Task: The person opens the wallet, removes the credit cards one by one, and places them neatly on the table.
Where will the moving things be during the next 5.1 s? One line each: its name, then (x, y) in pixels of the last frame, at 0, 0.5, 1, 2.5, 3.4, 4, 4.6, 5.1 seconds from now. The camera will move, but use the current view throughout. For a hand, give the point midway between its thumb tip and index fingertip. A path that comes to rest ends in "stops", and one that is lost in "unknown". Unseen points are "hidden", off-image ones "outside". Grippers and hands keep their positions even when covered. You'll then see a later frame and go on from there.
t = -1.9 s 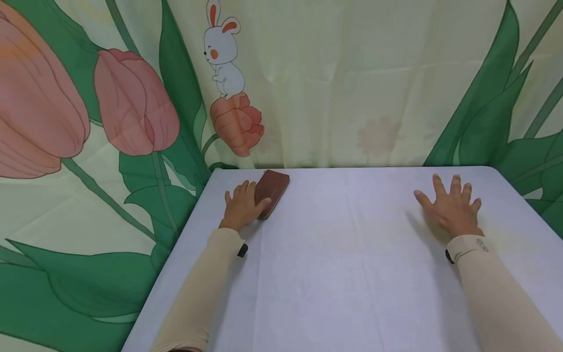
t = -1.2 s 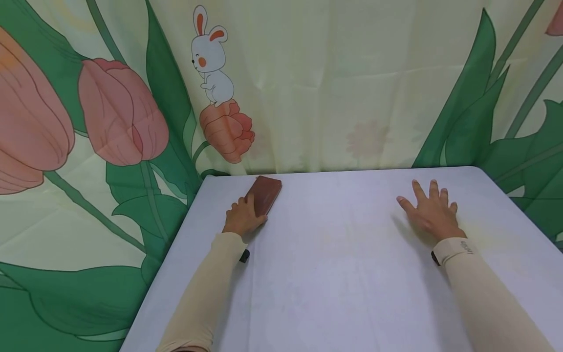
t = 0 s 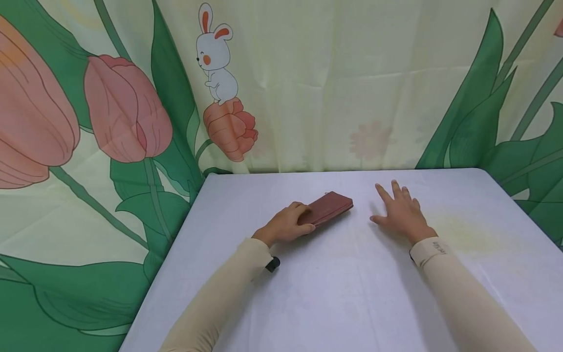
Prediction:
reddish-brown zip wallet: (324, 210) (341, 225) (340, 228) (344, 228) (338, 220) (342, 225) stops
left hand: (316, 218) (331, 230) (329, 233) (324, 227) (318, 223) (322, 227) stops
right hand: (378, 202) (364, 217) (363, 227) (376, 242) (375, 231) (382, 229) (385, 217) (377, 213)

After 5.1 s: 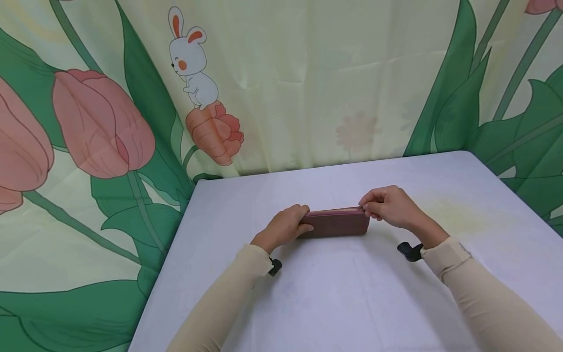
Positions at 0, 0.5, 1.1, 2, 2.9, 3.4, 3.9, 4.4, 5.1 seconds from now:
left hand: (313, 226) (313, 226) (313, 226) (312, 227) (316, 227) (312, 218) (313, 210) (306, 208) (291, 218)
right hand: (366, 208) (353, 207) (336, 208) (321, 211) (307, 208) (319, 204) (337, 216) (341, 216) (344, 217)

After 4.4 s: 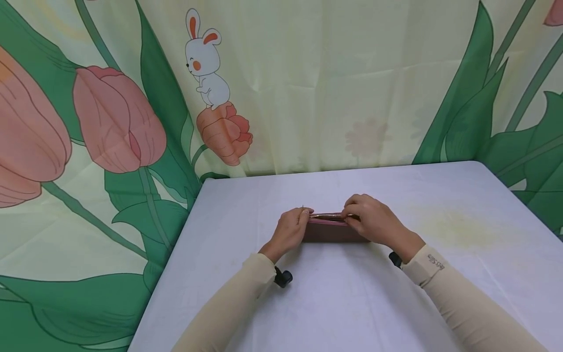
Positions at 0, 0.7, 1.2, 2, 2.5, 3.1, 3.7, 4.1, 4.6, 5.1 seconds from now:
left hand: (313, 211) (297, 220) (297, 224) (297, 222) (296, 230) (295, 236) (297, 214) (320, 212) stops
right hand: (348, 221) (351, 221) (342, 222) (308, 229) (308, 228) (318, 221) (336, 215) (340, 214) (348, 210) (348, 215)

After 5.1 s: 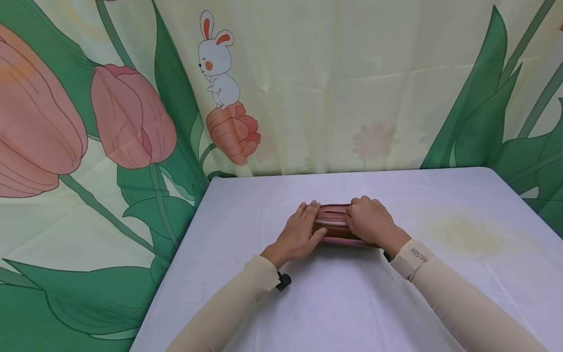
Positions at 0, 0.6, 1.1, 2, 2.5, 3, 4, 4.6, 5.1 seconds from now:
red credit card: hidden hidden (339, 217) (354, 197) (400, 173) (415, 188) (409, 193) stops
right hand: (354, 217) (355, 218) (354, 220) (365, 197) (413, 173) (431, 189) (427, 193) (406, 176) (369, 180)

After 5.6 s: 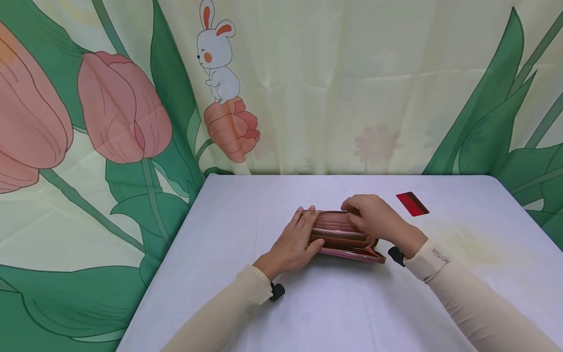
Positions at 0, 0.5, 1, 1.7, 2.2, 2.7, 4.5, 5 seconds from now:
silver-white credit card: hidden hidden hidden hidden (336, 223) (342, 216) hidden (443, 197)
right hand: (349, 214) (346, 223) (347, 224) (346, 227) (344, 227) (354, 212) unknown

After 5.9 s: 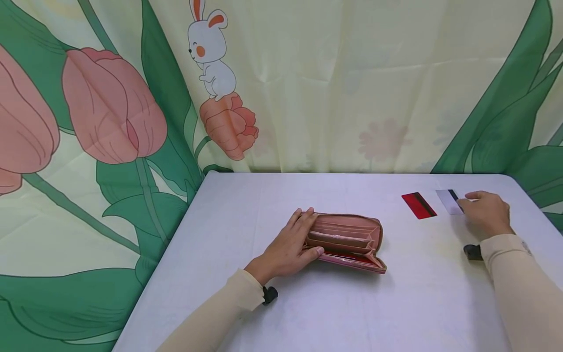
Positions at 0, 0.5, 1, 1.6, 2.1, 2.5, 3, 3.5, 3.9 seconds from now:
right hand: (470, 200) (468, 195) (467, 190) (440, 180) (403, 186) (373, 203) (350, 225) (347, 232) (346, 239)

